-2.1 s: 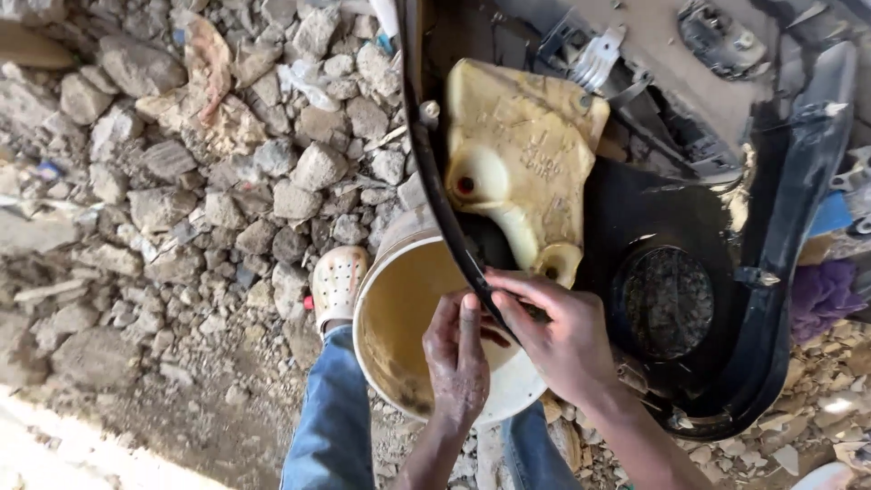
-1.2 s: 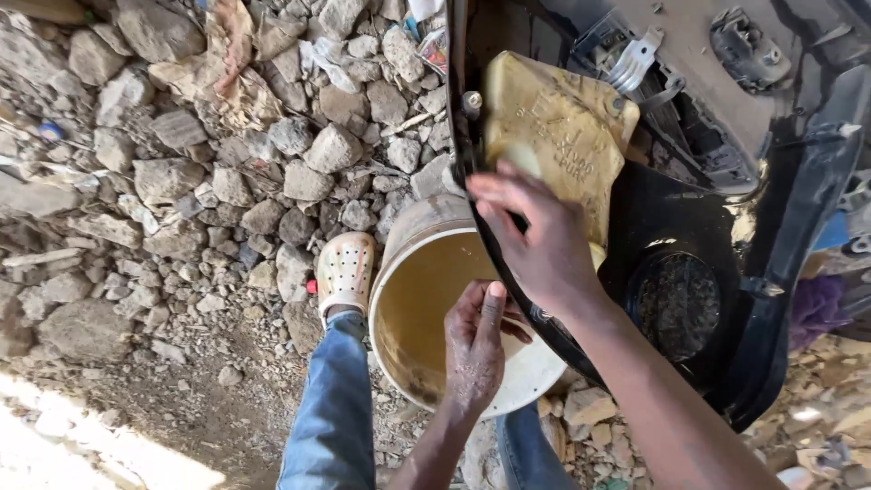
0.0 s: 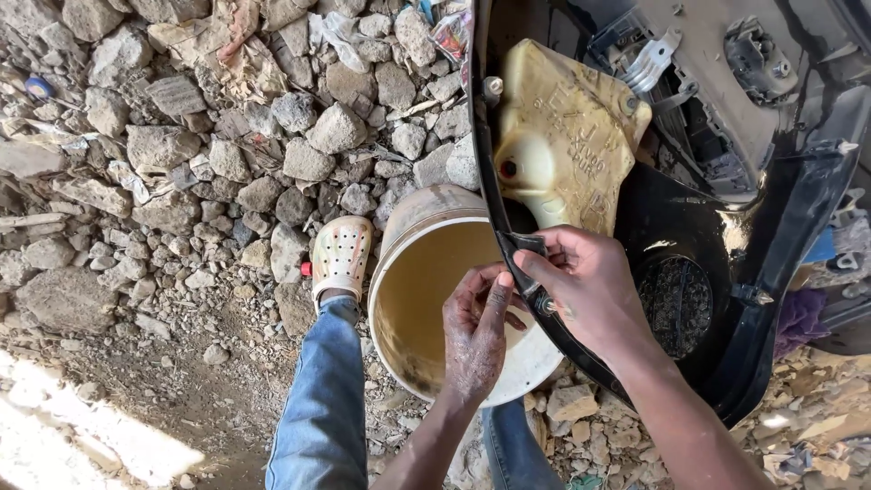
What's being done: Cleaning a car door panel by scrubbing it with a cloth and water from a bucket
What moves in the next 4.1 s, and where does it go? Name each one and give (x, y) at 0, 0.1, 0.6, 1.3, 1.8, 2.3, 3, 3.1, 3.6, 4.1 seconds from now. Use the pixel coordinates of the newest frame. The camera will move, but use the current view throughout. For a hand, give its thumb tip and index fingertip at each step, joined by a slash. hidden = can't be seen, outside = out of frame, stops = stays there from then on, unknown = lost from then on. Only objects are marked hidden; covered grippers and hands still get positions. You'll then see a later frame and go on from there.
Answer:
small dark scrubbing cloth: (525, 249) (526, 249) (474, 330) (503, 350) (525, 366) (503, 357) (535, 252) (541, 274) (525, 233) (522, 192)
left hand: (505, 272)/(518, 273) (514, 283)/(514, 266) (390, 282)/(430, 280) (508, 304)/(527, 350) (481, 290)/(508, 309) (492, 280)/(500, 292) (509, 282)/(525, 290) (508, 280)/(524, 287) (511, 278)/(518, 266) (518, 283)/(516, 253)
right hand: (518, 255)/(520, 248) (519, 258)/(522, 248) (478, 328)/(476, 323) (531, 328)/(533, 334) (523, 373)/(524, 357) (506, 349)/(493, 338) (511, 250)/(520, 238) (515, 252)/(521, 242) (498, 212)/(502, 213) (490, 174)/(493, 190)

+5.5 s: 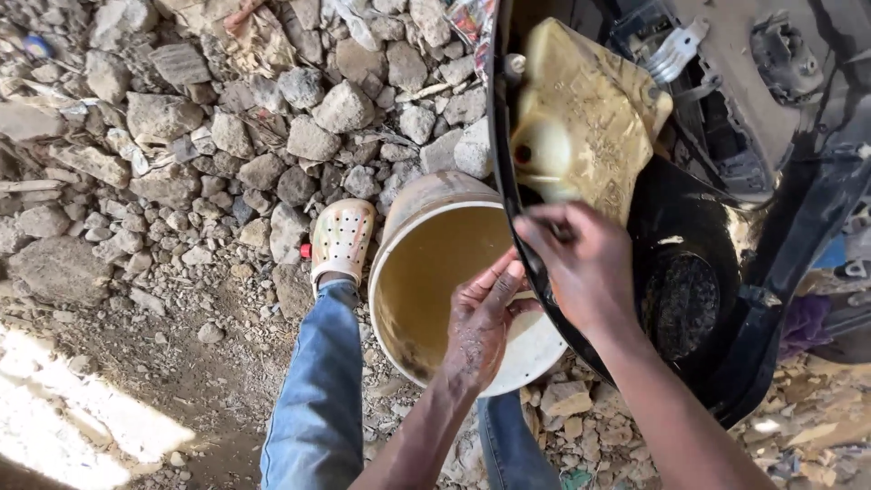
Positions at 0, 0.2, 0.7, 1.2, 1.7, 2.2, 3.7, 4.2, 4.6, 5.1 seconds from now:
small dark scrubbing cloth: (558, 231) (557, 239) (562, 289) (558, 296) (573, 331) (589, 331) (558, 284) (567, 246) (545, 196) (581, 201)
left hand: (522, 268)/(522, 244) (521, 268)/(521, 243) (519, 270)/(522, 247) (517, 275)/(522, 252) (516, 275)/(522, 254) (518, 277)/(520, 253) (528, 269)/(533, 276) (511, 258)/(523, 263) (510, 259)/(522, 280) (484, 245)/(513, 268)
right hand: (520, 229)/(530, 223) (521, 232)/(530, 226) (538, 285)/(543, 275) (542, 316)/(547, 299) (579, 349)/(572, 323) (570, 337)/(571, 319) (571, 284)/(552, 269) (537, 240)/(536, 230) (539, 191)/(543, 170) (573, 212)/(578, 184)

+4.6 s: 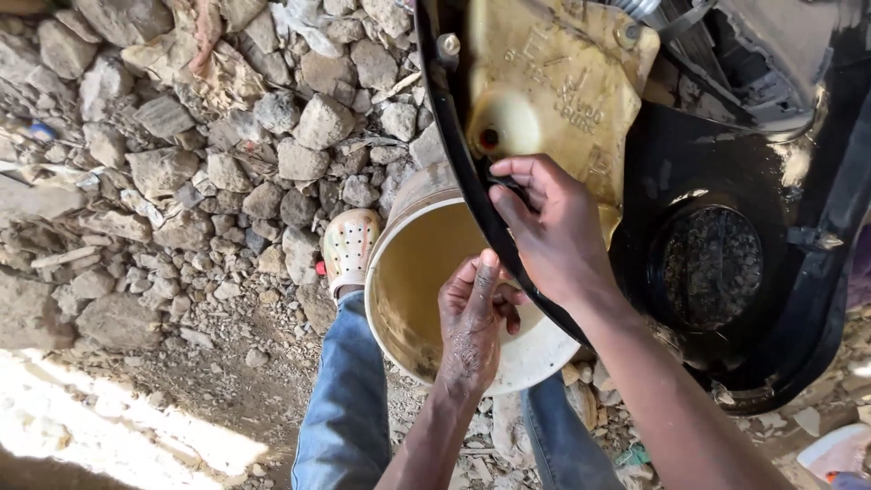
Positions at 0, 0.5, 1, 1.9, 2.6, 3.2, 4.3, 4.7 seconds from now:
small dark scrubbing cloth: (506, 188) (548, 186) (524, 241) hidden hidden (517, 253) (486, 208) (463, 139)
left hand: (490, 258)/(508, 278) (461, 248)/(498, 266) (461, 243)/(492, 256) (473, 246)/(502, 295) (475, 250)/(521, 276) (477, 246)/(520, 273) (486, 253)/(529, 281) (501, 243)/(537, 266)
right hand: (497, 184)/(500, 159) (541, 200)/(540, 167) (500, 256)/(527, 286) (505, 264)/(507, 262) (524, 229)/(493, 215) (519, 272)/(518, 243) (491, 221)/(486, 196) (461, 153)/(449, 141)

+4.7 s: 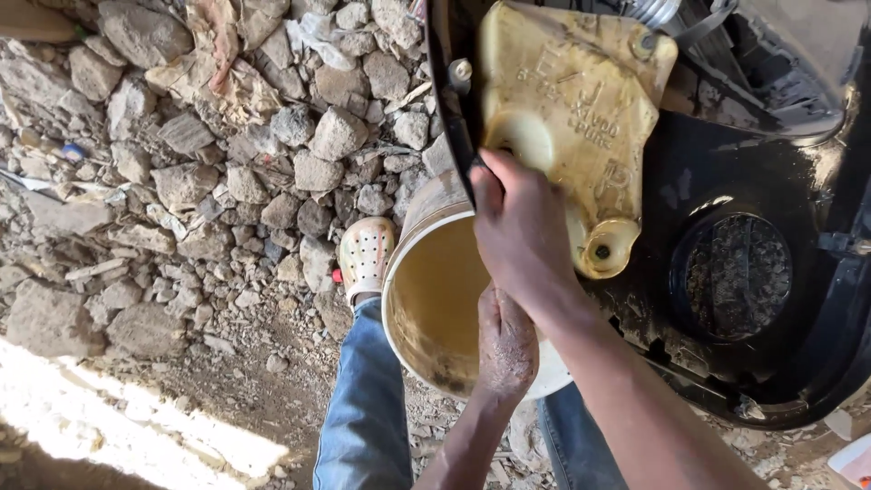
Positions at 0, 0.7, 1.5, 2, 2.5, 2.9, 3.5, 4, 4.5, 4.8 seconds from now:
small dark scrubbing cloth: (479, 163) (484, 153) (474, 149) (474, 136) (509, 186) (583, 165) (487, 182) (469, 127) (464, 122) (470, 114)
left hand: (519, 263)/(555, 284) (507, 275)/(556, 314) (505, 268)/(562, 322) (509, 270)/(554, 326) (508, 272)/(561, 319) (485, 305)/(482, 277) (495, 309)/(501, 324) (493, 301)/(502, 301) (513, 297)/(496, 264) (519, 296)/(518, 319)
right hand: (478, 178)/(466, 165) (481, 168)/(489, 144) (469, 173)/(483, 146) (464, 153)/(468, 152) (504, 194)/(499, 185) (570, 163)/(573, 153) (495, 192)/(478, 204) (449, 143)/(449, 169) (442, 138)/(432, 132) (439, 126)/(437, 150)

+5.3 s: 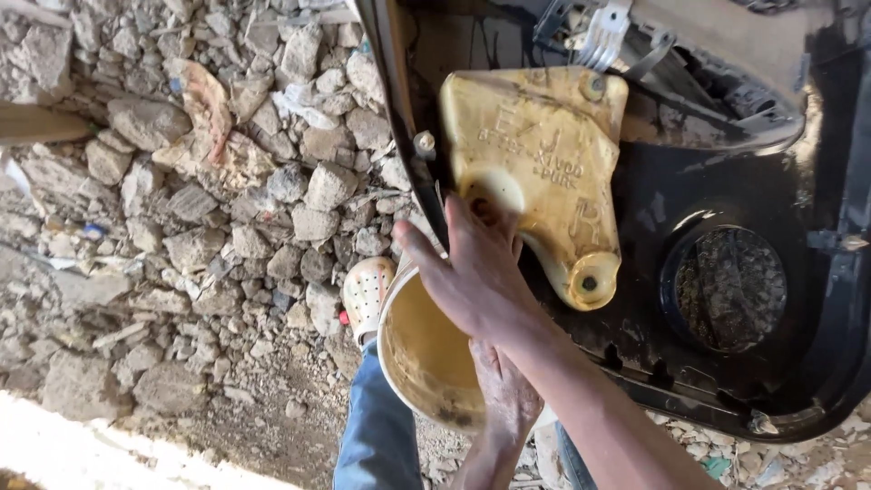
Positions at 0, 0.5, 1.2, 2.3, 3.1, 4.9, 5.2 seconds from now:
black car door panel: (651, 144) (652, 142) (654, 139) (636, 149) (672, 145) (640, 160) (691, 145)
small dark scrubbing cloth: (442, 199) (448, 210) (445, 230) (438, 202) (485, 357) (484, 372) (630, 393)
left hand: (515, 326)/(522, 342) (494, 363)/(491, 343) (519, 370)/(519, 353) (489, 308)/(516, 351) (433, 344)/(493, 364) (501, 340)/(497, 347) (562, 387)/(557, 376)
right hand: (401, 221)/(440, 191) (433, 240)/(440, 190) (438, 243)/(434, 210) (429, 209)/(443, 183) (491, 356)/(486, 335) (523, 361)/(515, 360) (647, 419)/(655, 414)

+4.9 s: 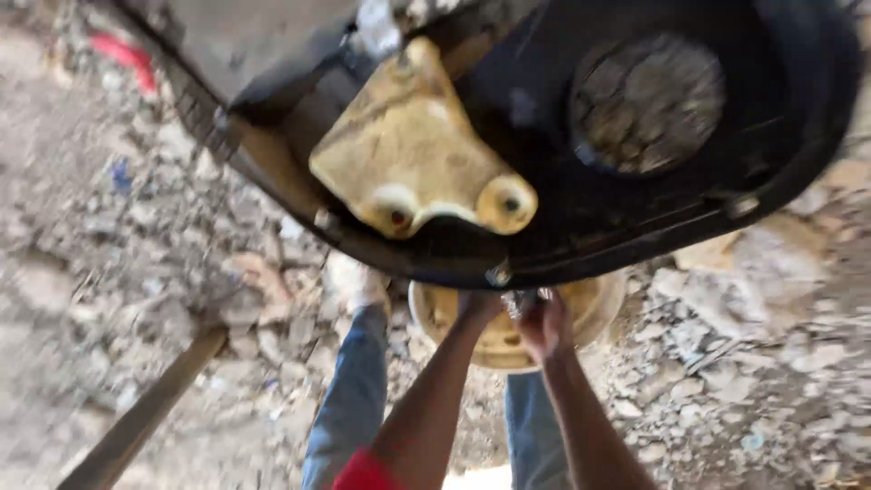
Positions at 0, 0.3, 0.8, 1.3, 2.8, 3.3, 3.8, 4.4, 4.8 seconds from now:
black car door panel: (501, 57) (478, 53) (467, 64) (467, 66) (455, 68) (427, 77) (448, 72) (447, 78) (447, 71)
small dark scrubbing cloth: (521, 304) (574, 262) (572, 240) (582, 234) (456, 249) (408, 245) (418, 238) (430, 260) (430, 260)
left hand: (518, 271)/(522, 277) (531, 291)/(530, 284) (520, 277)/(525, 274) (516, 273)/(522, 279) (495, 286)/(493, 283) (432, 284)/(458, 293) (468, 292)/(480, 296) (456, 276)/(441, 273) (459, 281)/(455, 275)
right hand: (544, 274)/(539, 277) (601, 270)/(598, 264) (584, 272)/(578, 256) (582, 254)/(583, 258) (464, 270)/(462, 265) (374, 291)/(407, 251) (379, 288)/(415, 243) (537, 286)/(534, 288) (515, 318)/(506, 338)

